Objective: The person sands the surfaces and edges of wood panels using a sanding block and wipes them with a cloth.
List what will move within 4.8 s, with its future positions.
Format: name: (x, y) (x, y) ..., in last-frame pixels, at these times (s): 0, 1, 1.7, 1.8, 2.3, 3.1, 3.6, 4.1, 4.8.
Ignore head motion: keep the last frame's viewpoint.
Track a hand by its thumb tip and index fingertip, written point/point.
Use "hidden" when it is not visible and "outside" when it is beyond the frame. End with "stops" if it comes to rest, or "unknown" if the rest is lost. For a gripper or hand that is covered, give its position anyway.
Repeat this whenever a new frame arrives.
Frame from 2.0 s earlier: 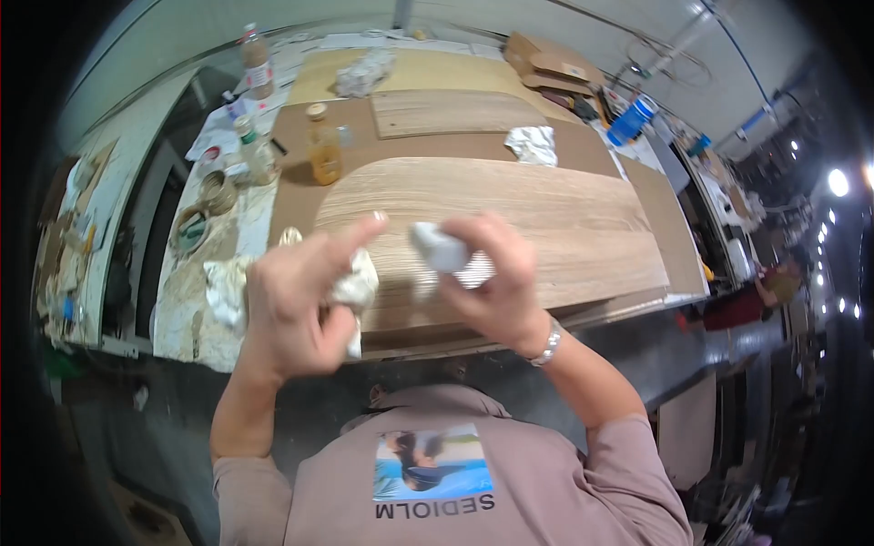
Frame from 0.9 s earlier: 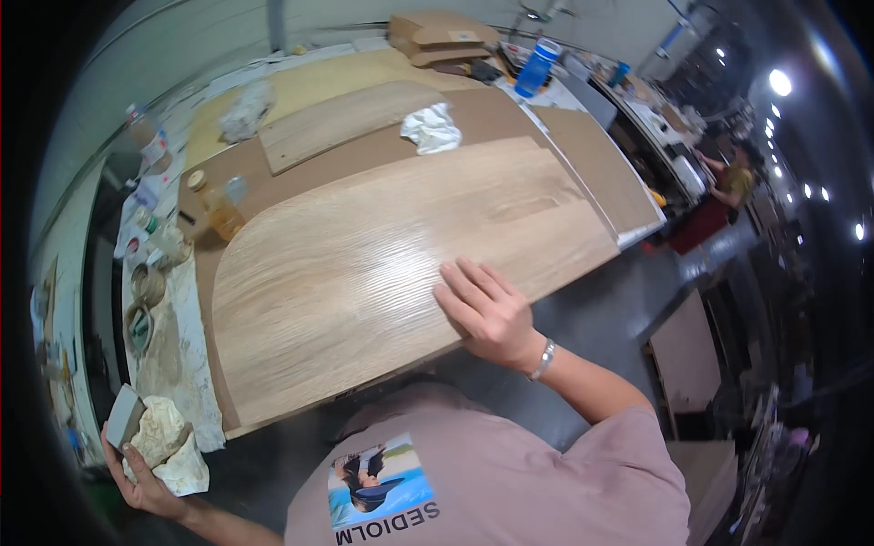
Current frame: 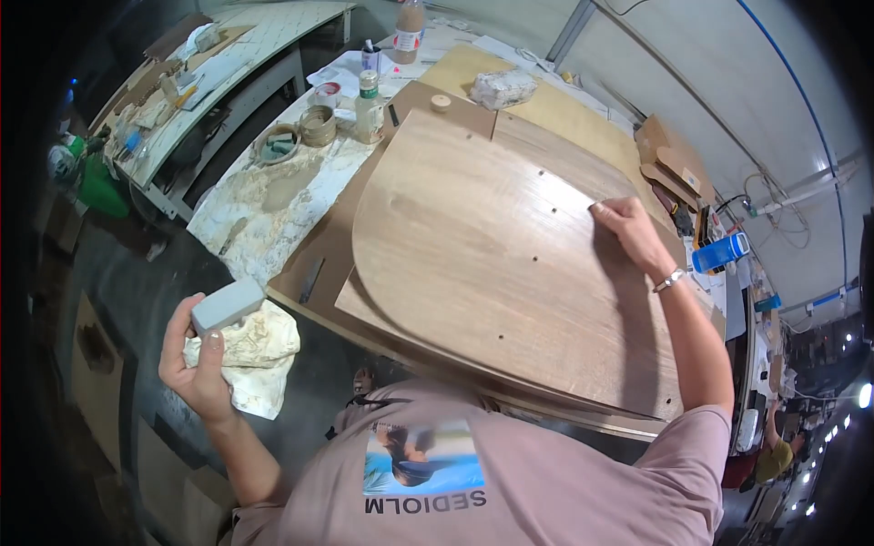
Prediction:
grey sanding block: (227, 306) (440, 295) (612, 224) (610, 224) (436, 176) (281, 182) (269, 191) (271, 187) (352, 187)
stained white cloth: (254, 355) (357, 297) (268, 323) (274, 331) (344, 277) (344, 277) (344, 264) (370, 163) (514, 233)
wood panel with rounded corner: (512, 266) (542, 271) (506, 282) stops
left hand: (210, 334)/(191, 297) (431, 313)/(450, 266) (372, 346)/(377, 300) (361, 335)/(360, 307) (351, 218)/(340, 190) (282, 187)/(280, 177) (269, 197)/(266, 185) (260, 185)/(272, 187) (349, 200)/(351, 173)
right hand: (591, 208)/(595, 223) (474, 310)/(459, 254) (613, 228)/(619, 212) (610, 229)/(617, 211) (447, 192)/(444, 159) (360, 210)/(359, 199) (319, 291)/(309, 279) (361, 128)/(346, 63) (495, 215)/(509, 199)

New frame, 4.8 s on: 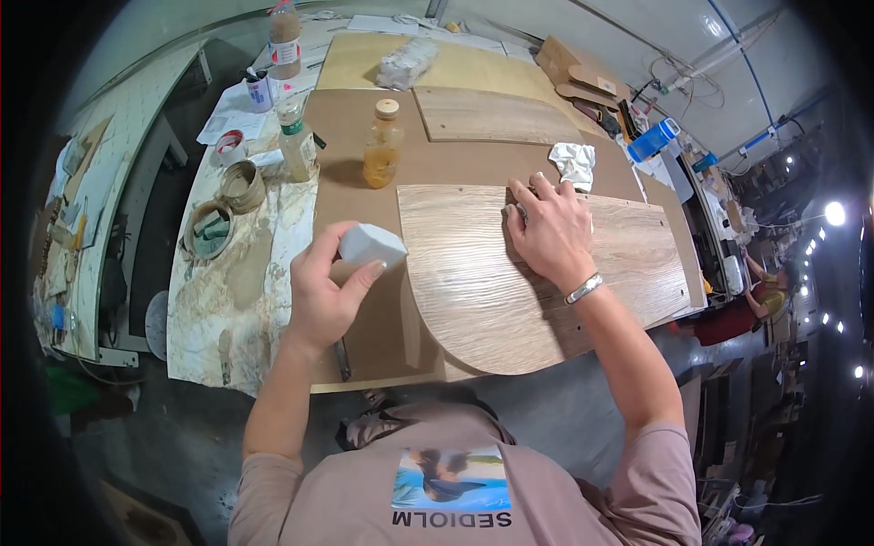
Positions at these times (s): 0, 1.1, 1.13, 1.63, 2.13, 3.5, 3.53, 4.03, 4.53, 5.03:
grey sanding block: (371, 247) (368, 270) (367, 255) (359, 246) (363, 262) (587, 373) (582, 371) (654, 338) (703, 313) (693, 279)
stained white cloth: (526, 214) (541, 207) (546, 210) (593, 208) (629, 208) hidden hidden (632, 181) (653, 212) (668, 235)
left hand: (377, 264)/(361, 232) (365, 292)/(360, 252) (366, 277)/(359, 239) (365, 272)/(344, 236) (374, 290)/(355, 259) (584, 376)/(582, 374) (577, 374)/(571, 374) (653, 335)/(654, 340) (697, 317)/(703, 306) (689, 285)/(695, 272)
right hand: (517, 210)/(521, 189) (514, 210)/(523, 202) (514, 210)/(524, 201) (587, 198)/(592, 199) (583, 199)/(592, 201) (586, 197)/(589, 195) (591, 197)/(593, 195) (612, 198)/(607, 196) (629, 190)/(619, 186) (682, 226)/(675, 222)

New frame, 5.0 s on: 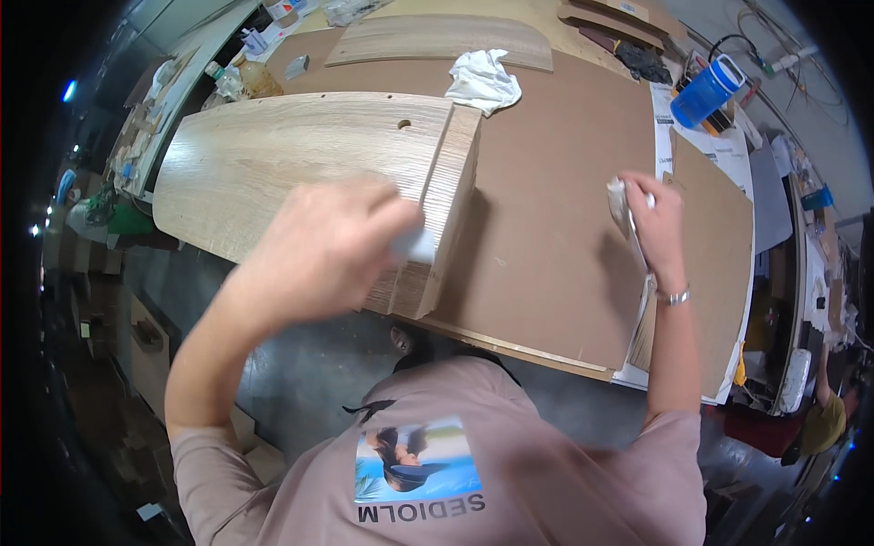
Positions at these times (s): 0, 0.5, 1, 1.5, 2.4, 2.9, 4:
grey sanding block: (417, 246) (445, 112) (437, 64) (418, 81) (191, 102) (196, 119) (204, 123)
stained white cloth: (621, 207) (620, 346) (612, 349) (606, 327) (550, 360) (229, 139) (407, 272)
left hand: (379, 249)/(400, 223) (426, 134)/(441, 105) (430, 75)/(423, 61) (409, 85)/(397, 70) (193, 105)/(191, 107) (192, 119)/(201, 113) (200, 123)/(211, 114)
right hand: (629, 183)/(625, 178) (635, 328)/(631, 320) (624, 328)/(623, 319) (615, 305)/(614, 298) (574, 332)/(581, 327) (231, 146)/(240, 119) (418, 261)/(430, 232)

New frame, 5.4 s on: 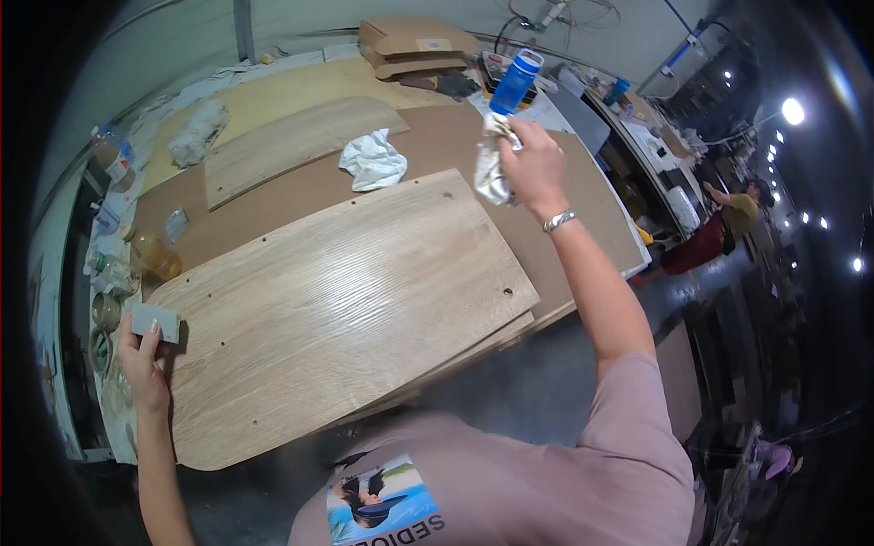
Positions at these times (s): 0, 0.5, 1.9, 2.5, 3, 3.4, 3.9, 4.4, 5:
grey sanding block: (154, 322) (268, 287) (480, 190) (472, 187) (466, 189) (466, 189) (460, 187) (518, 161) (381, 423)
stained white cloth: (493, 161) (313, 328) (102, 395) (101, 447) (273, 435) (228, 429) (460, 324) (533, 372) (416, 457)
left hand: (155, 323)/(152, 304) (262, 306)/(255, 261) (89, 406)/(82, 367) unknown
right hand: (503, 145)/(506, 127) (304, 301)/(276, 256) (471, 185)/(477, 183) (466, 182)/(470, 183) (459, 183)/(464, 184) (457, 188)/(465, 186) (453, 187)/(454, 184) (513, 178)/(503, 163) (408, 349)/(367, 320)

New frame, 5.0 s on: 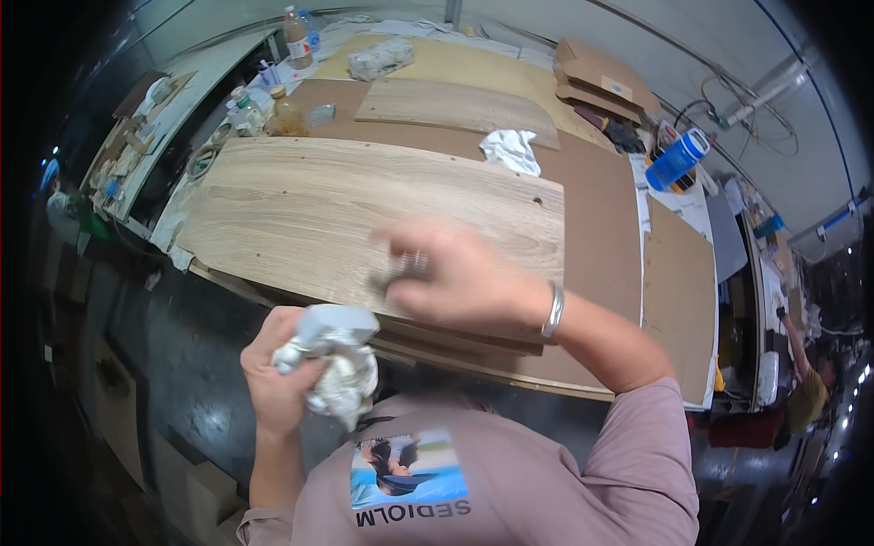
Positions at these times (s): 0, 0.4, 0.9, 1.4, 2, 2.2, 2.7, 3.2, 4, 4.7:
grey sanding block: (337, 325) (308, 310) (335, 319) (424, 311) (472, 193) (405, 201) (352, 244) (397, 279) (182, 223) (241, 134)
stained white cloth: (339, 375) (310, 367) (316, 365) (387, 370) (427, 268) (379, 276) (346, 321) (384, 327) (167, 261) (175, 261)
wood panel with rounded corner: (376, 225) (376, 233) (375, 253) (419, 237) (619, 297) (599, 304) (559, 189) stops
left hand: (325, 357)/(314, 313) (279, 330)/(295, 314) (293, 331)/(314, 314) (385, 341)/(414, 305) (402, 191)/(432, 187) (340, 209)/(377, 200) (302, 267)/(325, 247) (383, 311)/(378, 266) (158, 255)/(160, 248) (167, 254)/(171, 249)
right hand: (404, 284)/(389, 237) (419, 199)/(439, 167) (418, 202)/(433, 185) (526, 184)/(522, 198) (680, 309)/(673, 313) (653, 317)/(650, 323) (627, 272)/(629, 261) (416, 298)/(386, 254) (181, 231)/(183, 218) (236, 149)/(245, 141)

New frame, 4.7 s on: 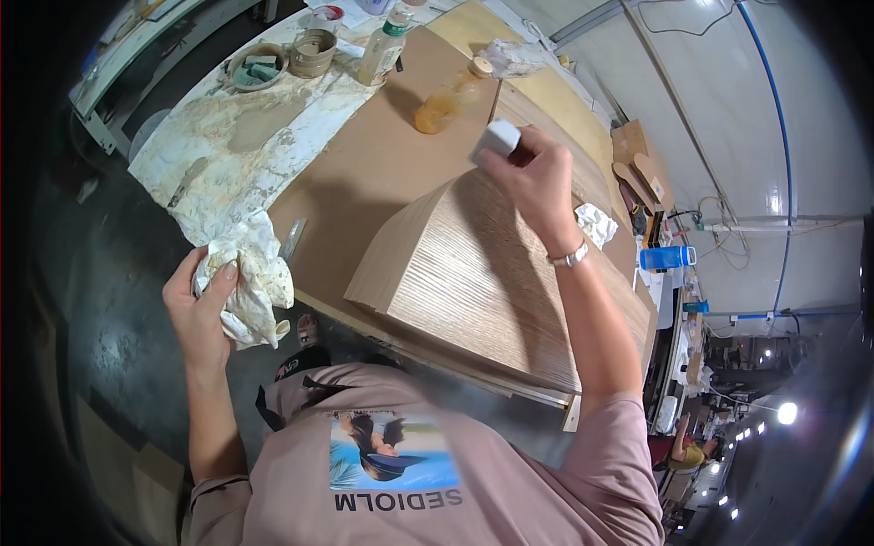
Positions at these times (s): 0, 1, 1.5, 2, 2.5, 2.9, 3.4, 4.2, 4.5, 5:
grey sanding block: (494, 143) (520, 151) (567, 198) (603, 241) (534, 155) (515, 145) (505, 148) (563, 174) (593, 216) (636, 282)
stained white cloth: (249, 280) (271, 246) (305, 212) (450, 163) (330, 184) (226, 273) (251, 277) (259, 285) (264, 273) (320, 163)
left hand: (231, 265)/(229, 248) (257, 226)/(260, 210) (292, 187)/(296, 166) (476, 153)/(472, 134) (338, 155)/(334, 135) (227, 242)/(222, 231) (251, 249)/(248, 239) (262, 260)/(259, 249) (266, 249)/(263, 239) (314, 141)/(305, 119)
right hand: (480, 162)/(489, 154) (524, 159)/(538, 167) (572, 202)/(578, 212) (610, 237)/(606, 242) (532, 165)/(542, 150) (506, 155)/(512, 140) (500, 158)/(506, 138) (556, 171)/(560, 177) (587, 208)/(589, 218) (638, 277)/(632, 279)

